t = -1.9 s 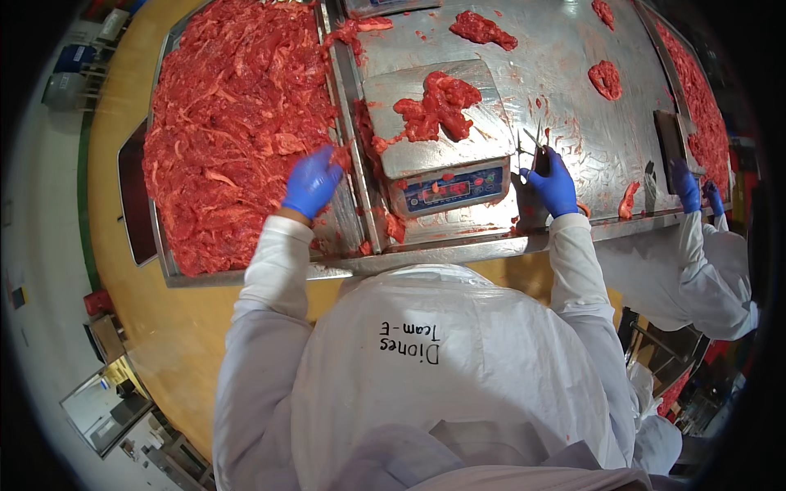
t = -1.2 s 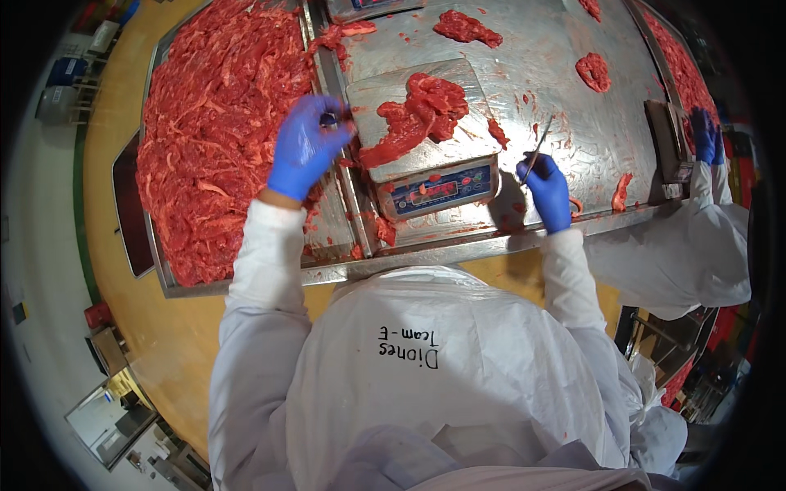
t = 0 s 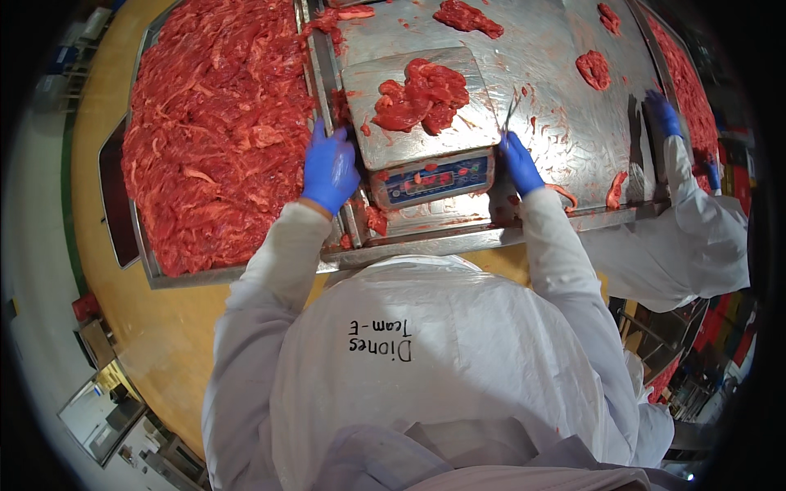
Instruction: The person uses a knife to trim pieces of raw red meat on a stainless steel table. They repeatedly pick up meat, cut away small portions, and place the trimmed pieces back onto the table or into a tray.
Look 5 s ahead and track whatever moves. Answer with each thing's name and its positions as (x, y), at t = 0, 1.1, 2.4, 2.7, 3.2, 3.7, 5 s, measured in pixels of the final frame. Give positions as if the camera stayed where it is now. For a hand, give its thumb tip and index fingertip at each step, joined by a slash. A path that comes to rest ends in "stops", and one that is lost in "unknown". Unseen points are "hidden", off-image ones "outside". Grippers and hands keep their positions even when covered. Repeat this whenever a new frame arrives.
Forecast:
metal scissors: (507, 125) (534, 114) (418, 152) (474, 132) (521, 117) (525, 113) (522, 127)
portion of raw red meat: (422, 96) (422, 96) (422, 96) (490, 38) (544, 29) stops
left hand: (346, 161)/(348, 151) (325, 169)/(320, 157) (384, 108)/(391, 59) (325, 135)/(322, 99) (215, 170)/(197, 171) (333, 199)/(339, 185) (379, 152)/(390, 129)
right hand: (497, 136)/(496, 132) (512, 126)/(515, 109) (401, 197)/(400, 148) (448, 77)/(465, 40) (509, 139)/(534, 108) (512, 138)/(535, 106) (511, 157)/(531, 129)

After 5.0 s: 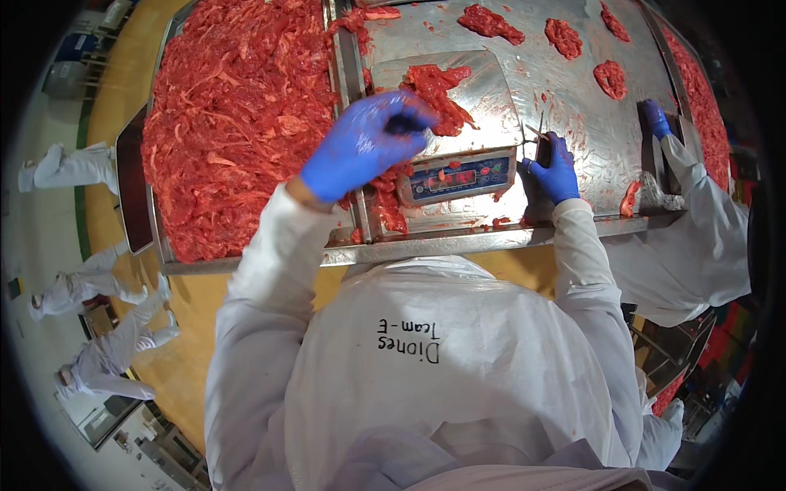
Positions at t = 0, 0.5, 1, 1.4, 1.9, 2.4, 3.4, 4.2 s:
metal scissors: (540, 133) (538, 134) (550, 162) (471, 118) (511, 117) (535, 118) (537, 124) hidden
portion of raw red meat: (436, 98) (433, 101) (433, 101) (448, 94) (490, 55) (570, 45) stops
left hand: (405, 146)/(416, 125) (369, 199)/(375, 191) (330, 108)/(319, 90) (435, 124)/(438, 79) (352, 120)/(352, 103) (246, 136)/(221, 134) (470, 109)/(472, 88) (346, 158)/(347, 141)
right hand: (529, 162)/(549, 134) (526, 161)/(547, 136) (541, 173)/(548, 158) (470, 157)/(466, 133) (448, 105)/(467, 67) (520, 138)/(547, 110) (525, 149)/(546, 122) (424, 159)/(426, 172)

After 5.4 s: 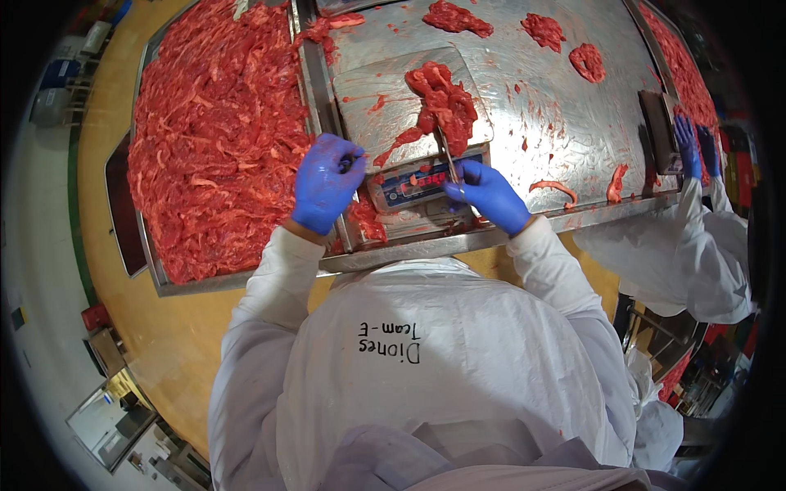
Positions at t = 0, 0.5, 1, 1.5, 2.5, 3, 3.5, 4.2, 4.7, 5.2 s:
metal scissors: (447, 158) (468, 213) (527, 115) (458, 124) (503, 105) (501, 104) (406, 103) (621, 93) (541, 120) (534, 133)
portion of raw red meat: (442, 106) (442, 106) (442, 106) (436, 103) (438, 99) (438, 99) (428, 106) (602, 33) (579, 0) (579, 0)
left hand: (363, 160)/(359, 154) (348, 191)/(346, 178) (344, 162)/(341, 149) (417, 161)/(415, 149) (390, 137)/(393, 116) (381, 100)/(378, 56) (435, 142)/(409, 80) (401, 140)/(403, 96) (278, 179)/(282, 168) (370, 114)/(368, 84)
right hand: (441, 192)/(444, 194) (472, 235)/(469, 212) (511, 167)/(497, 141) (457, 144)/(458, 129) (500, 140)/(488, 123) (473, 126)/(499, 91) (418, 126)/(428, 75) (621, 90)/(606, 81) (524, 135)/(552, 115) (533, 150)/(553, 130)

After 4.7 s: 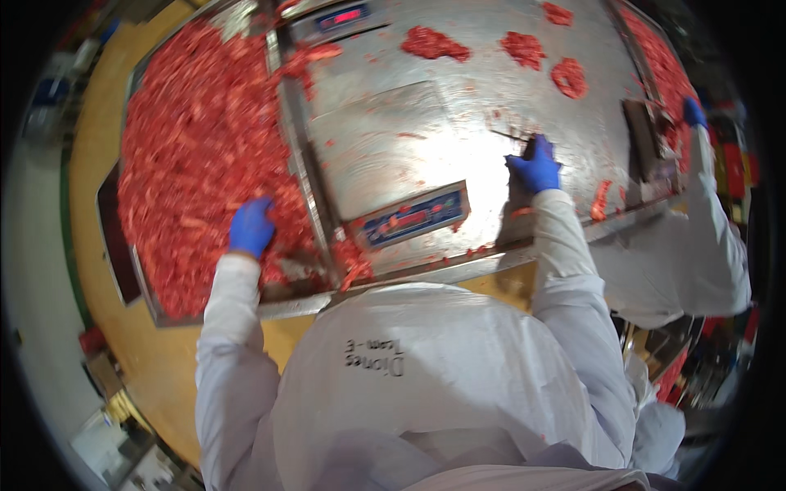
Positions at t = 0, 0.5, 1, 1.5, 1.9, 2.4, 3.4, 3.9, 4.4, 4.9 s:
metal scissors: (521, 140) (514, 155) (517, 166) (521, 166) (514, 146) (413, 125) (477, 120) (495, 120) (500, 130) (502, 195)
portion of raw red meat: hidden (395, 158) (395, 158) (395, 158) (395, 158) (385, 142) (504, 117) hidden hidden hidden
left hand: (264, 219)/(267, 207) (346, 159)/(343, 128) (330, 213)/(339, 197) (297, 253)/(296, 249) (312, 204)/(308, 189) (368, 179)/(372, 162) (372, 197)/(370, 160) (237, 197)/(208, 181) (311, 238)/(307, 228) (381, 160)/(382, 125)
right hand: (503, 158)/(531, 133) (513, 172)/(533, 149) (511, 183)/(531, 161) (513, 185)/(533, 162) (490, 173)/(498, 148) (402, 143)/(413, 108) (539, 109)/(510, 101) (481, 134)/(516, 112) (489, 147)/(512, 123) (491, 218)/(509, 187)

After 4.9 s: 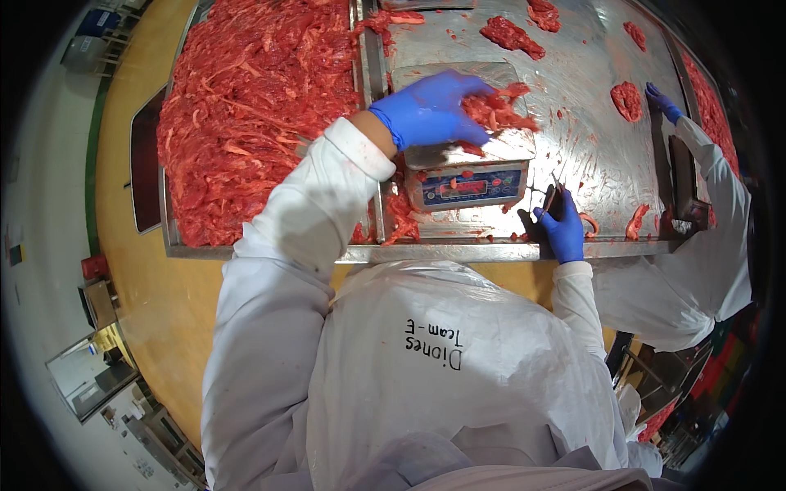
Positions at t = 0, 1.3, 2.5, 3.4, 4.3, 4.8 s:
metal scissors: (551, 194) (489, 208) (482, 165) (462, 174) (562, 131) (574, 141)
portion of raw red meat: (494, 110) (480, 115) (482, 118) stops
left hand: (465, 117)/(470, 88) (409, 150)/(409, 145) (442, 136)/(442, 129) (424, 153)/(421, 145) (432, 140)/(415, 64) (361, 189)/(363, 175)
right hand: (538, 213)/(560, 188) (494, 218)/(482, 206) (479, 193)/(473, 189) (462, 188)/(461, 197) (537, 134)/(549, 116) (542, 153)/(551, 125)

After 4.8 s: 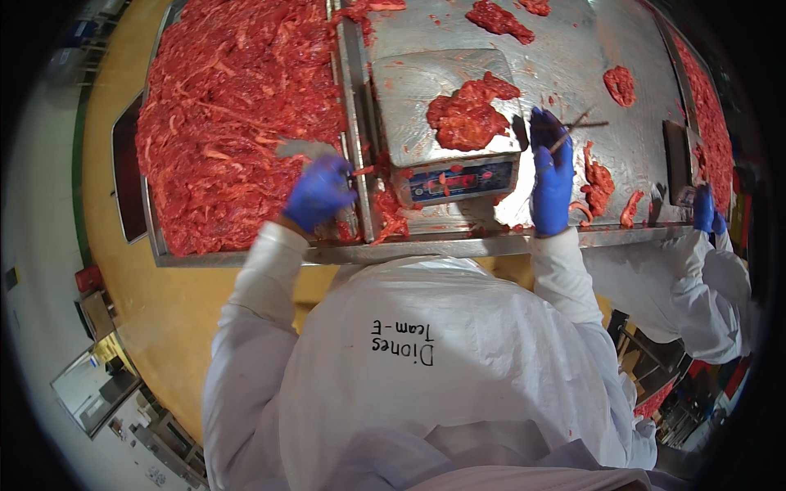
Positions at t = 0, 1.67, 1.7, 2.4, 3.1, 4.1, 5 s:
metal scissors: (569, 130) (394, 179) (412, 173) (543, 112) (555, 130) (562, 178) (465, 164)
portion of raw red meat: hidden hidden hidden hidden (348, 167) (449, 100) (470, 111)
left hand: (346, 186)/(347, 171) (369, 113)/(363, 73) (362, 120)/(357, 82) (197, 197)/(181, 198) (325, 168)/(331, 160) (312, 128)/(313, 122) (396, 141)/(396, 128)
right hand: (535, 144)/(544, 113) (418, 194)/(422, 135) (427, 176)/(434, 118) (526, 126)/(550, 101) (540, 139)/(544, 132) (528, 188)/(532, 184) (460, 193)/(461, 196)

